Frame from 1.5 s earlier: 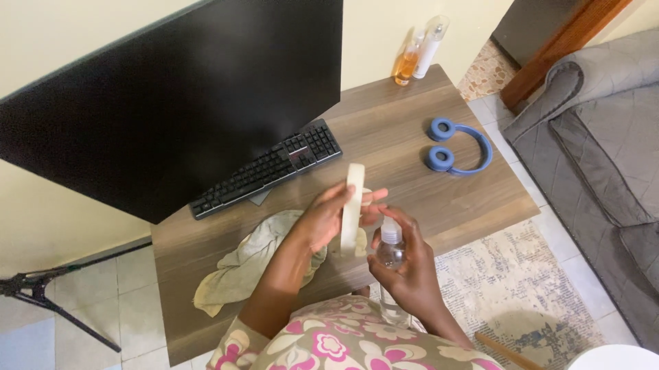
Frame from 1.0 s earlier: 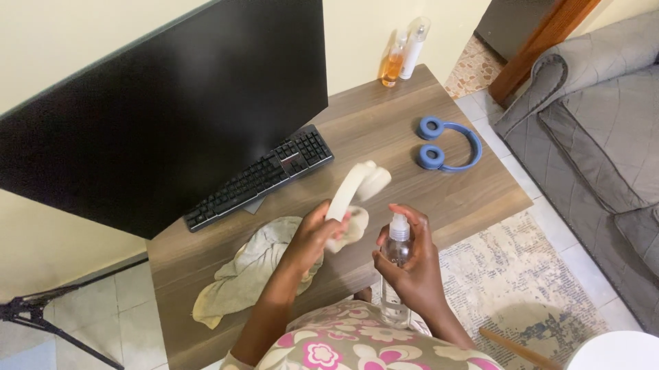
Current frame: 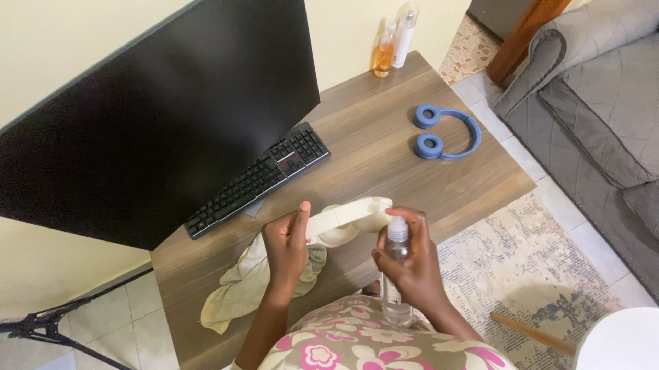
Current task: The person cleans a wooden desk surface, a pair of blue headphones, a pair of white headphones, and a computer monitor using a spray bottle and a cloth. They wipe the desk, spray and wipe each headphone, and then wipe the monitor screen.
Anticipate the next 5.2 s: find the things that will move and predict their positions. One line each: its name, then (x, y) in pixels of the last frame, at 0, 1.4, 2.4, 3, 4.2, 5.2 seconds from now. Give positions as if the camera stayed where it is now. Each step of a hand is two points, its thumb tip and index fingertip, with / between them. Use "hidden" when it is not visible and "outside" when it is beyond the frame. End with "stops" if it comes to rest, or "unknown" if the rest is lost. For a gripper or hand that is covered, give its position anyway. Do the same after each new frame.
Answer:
white headphones: (348, 219) (247, 255) (179, 311) (224, 276) (235, 240) (251, 241)
clear spray bottle: (396, 265) (411, 206) stops
cream and blue-grey cloth: (250, 280) (250, 280) (261, 268) (166, 342) outside (221, 326)
left hand: (305, 205)/(297, 244) (210, 245)/(237, 255) (108, 295)/(135, 288) (164, 252)/(159, 260) (226, 240)/(246, 209) (239, 235)/(270, 209)
right hand: (374, 252)/(389, 213) (407, 191)/(415, 190) (292, 261)/(298, 252) (242, 310)/(245, 270) (255, 257)/(267, 224) (267, 282)/(279, 231)

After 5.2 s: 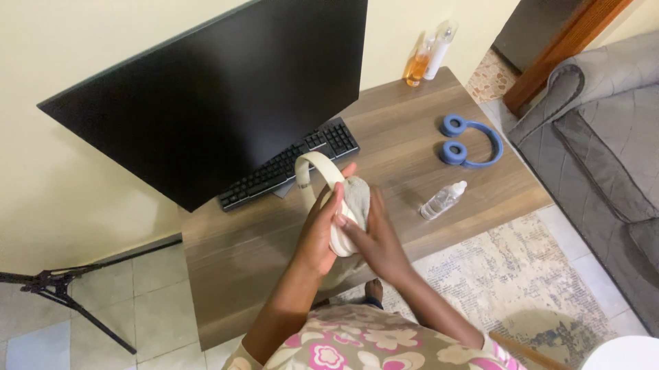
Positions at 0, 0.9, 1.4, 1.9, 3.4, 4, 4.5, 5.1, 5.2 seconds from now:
white headphones: (324, 190) (303, 216) (321, 204) (339, 187) (341, 253) (340, 255) (354, 238) (343, 241) (342, 240)
cream and blue-grey cloth: (353, 211) (350, 260) (360, 240) (366, 211) (368, 238) (356, 268) (375, 248) (367, 251) (366, 256)
left hand: (320, 180)/(340, 167) (380, 217)/(351, 186) (367, 211)/(369, 206) (376, 243)/(364, 226) (350, 311)/(348, 285) (359, 260)/(329, 283) (356, 278)/(348, 276) (324, 220)/(320, 263) (324, 217)/(326, 259)
right hand: (335, 226)/(349, 185) (370, 166)/(363, 163) (396, 169)/(374, 176) (376, 233)/(368, 231) (364, 188)/(375, 211) (342, 220)/(352, 236) (376, 188)/(370, 210) (366, 197)/(375, 224) (358, 203)/(361, 228)

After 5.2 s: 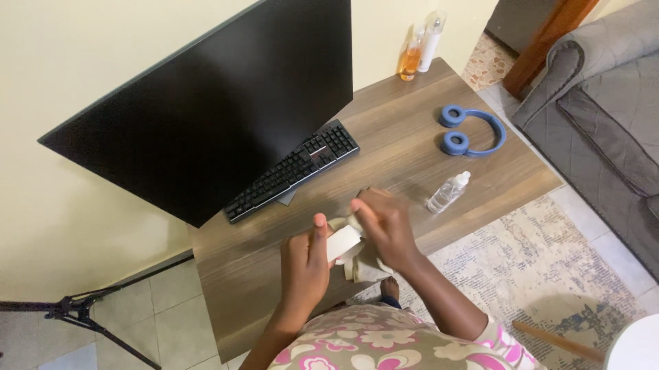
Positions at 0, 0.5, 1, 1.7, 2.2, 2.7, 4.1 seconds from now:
white headphones: (342, 242) (334, 247) (323, 251) (335, 247) (350, 265) (348, 264) (338, 235)
cream and blue-grey cloth: (366, 255) (365, 250) (357, 249) (369, 249) (373, 235) (374, 236) (362, 260)
left hand: (321, 220)/(329, 262) (307, 231)/(329, 259) (296, 223)/(310, 261) (276, 240)/(280, 285) (279, 231)/(281, 276) (319, 228)/(293, 260) (349, 235)/(321, 243)
right hand: (354, 203)/(361, 227) (351, 202)/(361, 226) (339, 244)/(334, 221) (383, 214)/(353, 212) (401, 263)/(360, 244) (355, 265)/(365, 259) (368, 209)/(348, 200)

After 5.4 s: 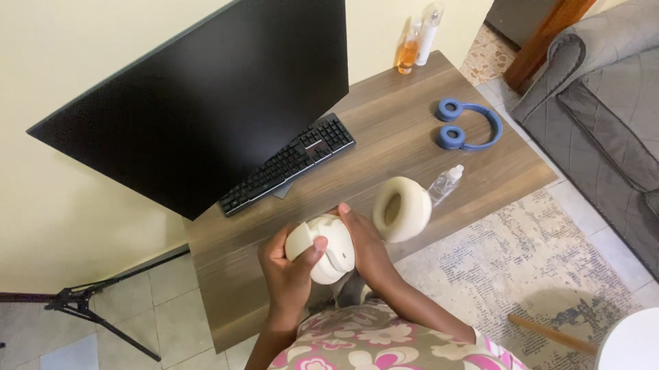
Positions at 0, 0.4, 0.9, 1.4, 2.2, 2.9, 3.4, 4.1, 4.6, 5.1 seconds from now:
white headphones: (338, 242) (344, 248) (321, 245) (271, 205) (460, 137) (525, 159) (501, 156) stops
cream and blue-grey cloth: (350, 290) (351, 299) (352, 290) (347, 267) (344, 244) stops
black computer monitor: (211, 100) (211, 100) (211, 100) (211, 100) (211, 100) (211, 100) (211, 100) (211, 100) (211, 100) (264, 107)
left hand: (324, 240)/(314, 251) (313, 237)/(301, 255) (285, 226)/(285, 240) (230, 200)/(230, 200) (429, 158)/(424, 159) (327, 199)/(327, 197) (309, 207)/(306, 205) (238, 201)/(209, 196) (246, 190)/(228, 197) (256, 157)/(247, 159)
right hand: (345, 207)/(326, 224) (355, 211)/(359, 245) (330, 255)/(312, 255) (322, 214)/(325, 204) (503, 128)/(495, 131) (529, 176)/(529, 182) (508, 198)/(516, 191) (297, 163)/(293, 162) (271, 98)/(275, 126) (280, 111)/(259, 121)

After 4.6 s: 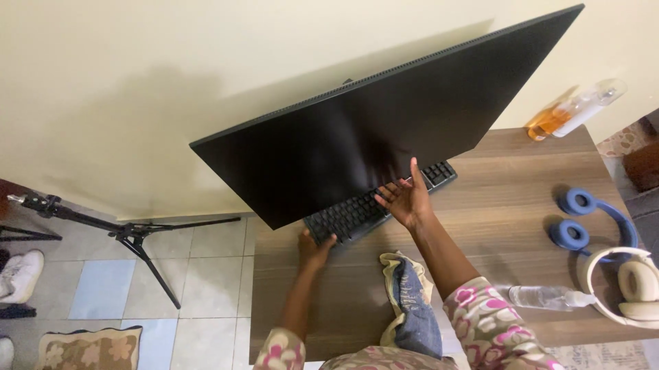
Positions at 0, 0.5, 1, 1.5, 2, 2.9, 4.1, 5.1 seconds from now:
clear spray bottle: (550, 298) (550, 298) (550, 298) (550, 298) (550, 298) (500, 284) (469, 280) (562, 302)
black keyboard: (379, 203) (385, 218) (373, 228) (376, 229) (386, 225) stops
black computer monitor: (376, 128) (376, 134) (374, 130) (379, 113) (388, 121) stops
left hand: (339, 231)/(314, 224) (369, 211)/(352, 200) (366, 197)/(349, 208) (369, 195)/(349, 206) (373, 214)/(353, 206) (470, 342)/(457, 292) (442, 317)/outside (469, 313)/(474, 305)
right hand: (415, 160)/(397, 180) (411, 168)/(380, 165) (417, 176)/(388, 168) (428, 171)/(395, 161) (426, 183)/(410, 189) (556, 310)/(595, 277) (502, 342)/(584, 316) (588, 310)/outside

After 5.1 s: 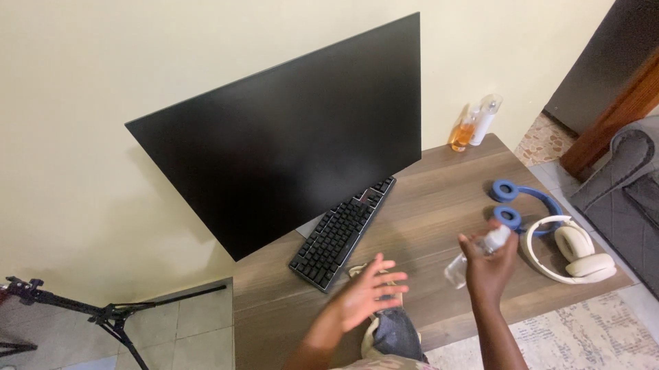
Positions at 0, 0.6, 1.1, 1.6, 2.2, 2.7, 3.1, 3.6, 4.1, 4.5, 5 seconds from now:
clear spray bottle: (476, 255) (489, 266) stops
cream and blue-grey cloth: (389, 327) (389, 327) (389, 327) (377, 309) (334, 108) (242, 157) (401, 88) (230, 178) (313, 150) (390, 164) (231, 199)
black computer monitor: (299, 139) (299, 139) (299, 139) (299, 139) (297, 133) (303, 131) (296, 136) (300, 132) (300, 134) (299, 130) (303, 125)
left hand: (378, 259)/(395, 265) (232, 276)/(250, 266) (183, 283)/(200, 271) (153, 238)/(165, 229) (102, 97)/(168, 95) (120, 93)/(168, 99) (126, 105)/(167, 105) (121, 100)/(164, 102) (131, 108)/(169, 110) (133, 109)/(173, 109) (140, 110)/(177, 109)
right hand: (462, 236)/(504, 222) (481, 251)/(501, 245) (447, 261)/(461, 259) (366, 281)/(364, 278) (291, 84)/(336, 56) (222, 139)/(202, 117) (393, 48)/(414, 35) (207, 171)/(194, 142) (293, 132)/(302, 104) (391, 141)/(410, 139) (213, 201)/(207, 174)

